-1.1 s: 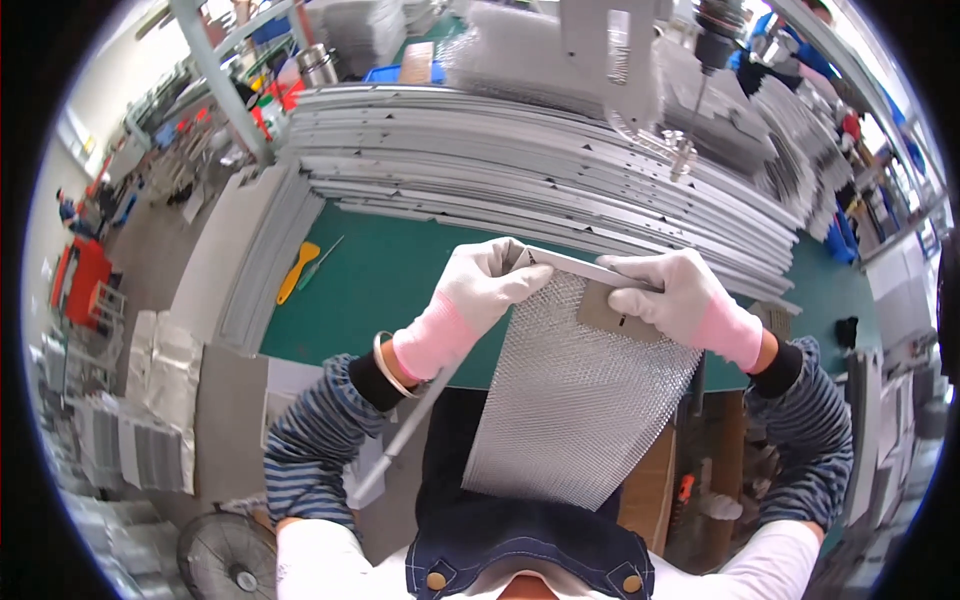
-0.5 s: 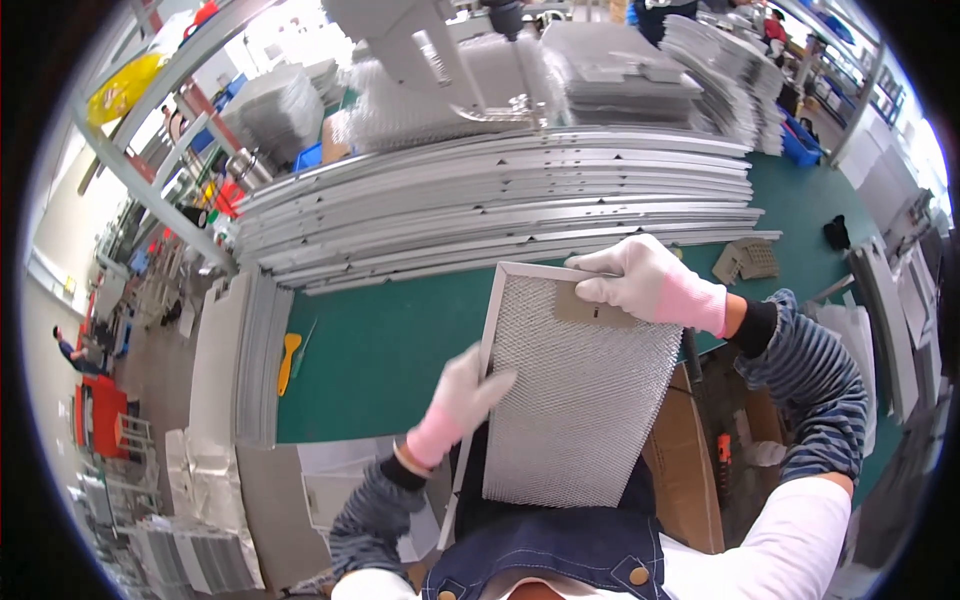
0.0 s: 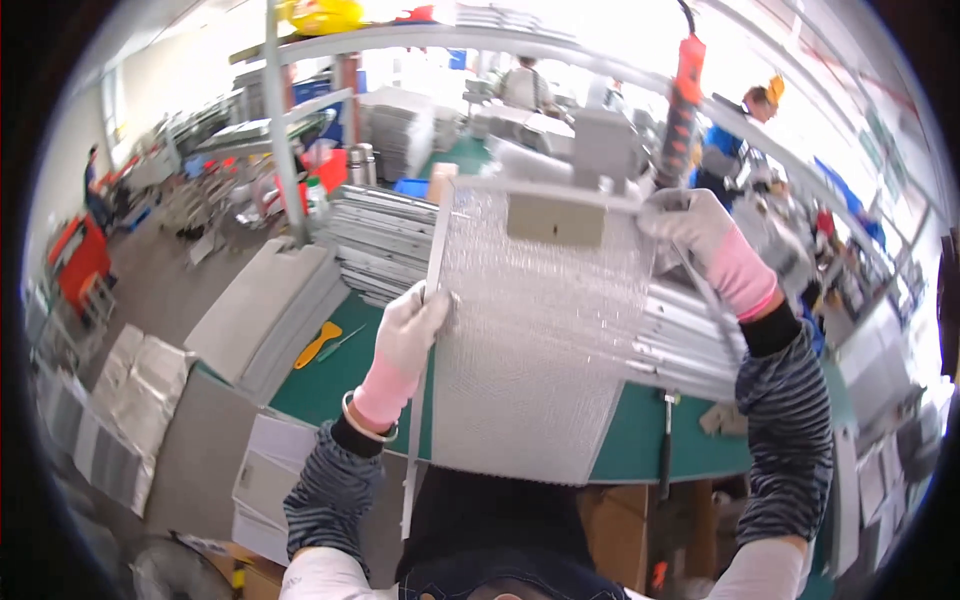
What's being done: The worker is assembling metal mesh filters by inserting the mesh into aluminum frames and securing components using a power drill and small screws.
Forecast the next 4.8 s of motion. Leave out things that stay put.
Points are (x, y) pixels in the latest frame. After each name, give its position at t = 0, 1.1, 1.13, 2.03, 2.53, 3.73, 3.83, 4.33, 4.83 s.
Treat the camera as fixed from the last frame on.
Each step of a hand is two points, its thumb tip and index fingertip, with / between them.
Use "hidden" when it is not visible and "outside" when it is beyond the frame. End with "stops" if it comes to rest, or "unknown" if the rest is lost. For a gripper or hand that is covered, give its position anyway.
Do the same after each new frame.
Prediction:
metal mesh filter with aluminum frame: (528, 330) (506, 519) (503, 523) (542, 489) (516, 348) (508, 506) (512, 499) (526, 497) (528, 498)
left hand: (448, 286)/(461, 295) (469, 489)/(467, 471) (483, 486)/(478, 469) (448, 482)/(437, 472) (425, 285)/(419, 268) (379, 341)/(375, 318) (290, 337)/(282, 322) (567, 488)/(590, 462) (568, 494)/(588, 469)
right hand: (645, 223)/(639, 224) (581, 487)/(565, 473) (577, 491)/(561, 476) (654, 507)/(645, 497) (537, 498)/(537, 455) (596, 471)/(597, 464) (583, 467)/(585, 457) (592, 476)/(588, 462) (589, 479)/(588, 466)

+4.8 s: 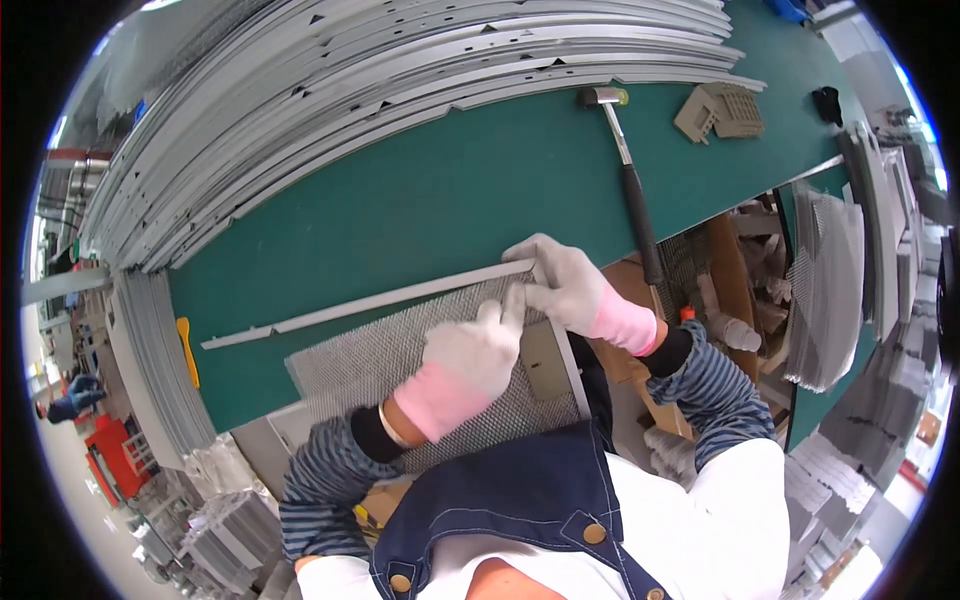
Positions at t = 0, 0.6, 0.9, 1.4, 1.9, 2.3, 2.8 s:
metal mesh filter with aluminum frame: (442, 375) (438, 395) (436, 417) (428, 430) (411, 449) (407, 462) (401, 460)
left hand: (496, 334)/(510, 281) (469, 352)/(443, 316) (470, 350)/(438, 334) (363, 408)/(356, 396) (333, 447)/(326, 435) (328, 446)/(328, 419) (327, 428)/(330, 410)
right hand: (518, 297)/(512, 268) (539, 296)/(535, 274) (511, 323)/(504, 305) (508, 332)/(513, 307) (484, 343)/(493, 325) (354, 432)/(367, 400) (338, 415)/(353, 396)

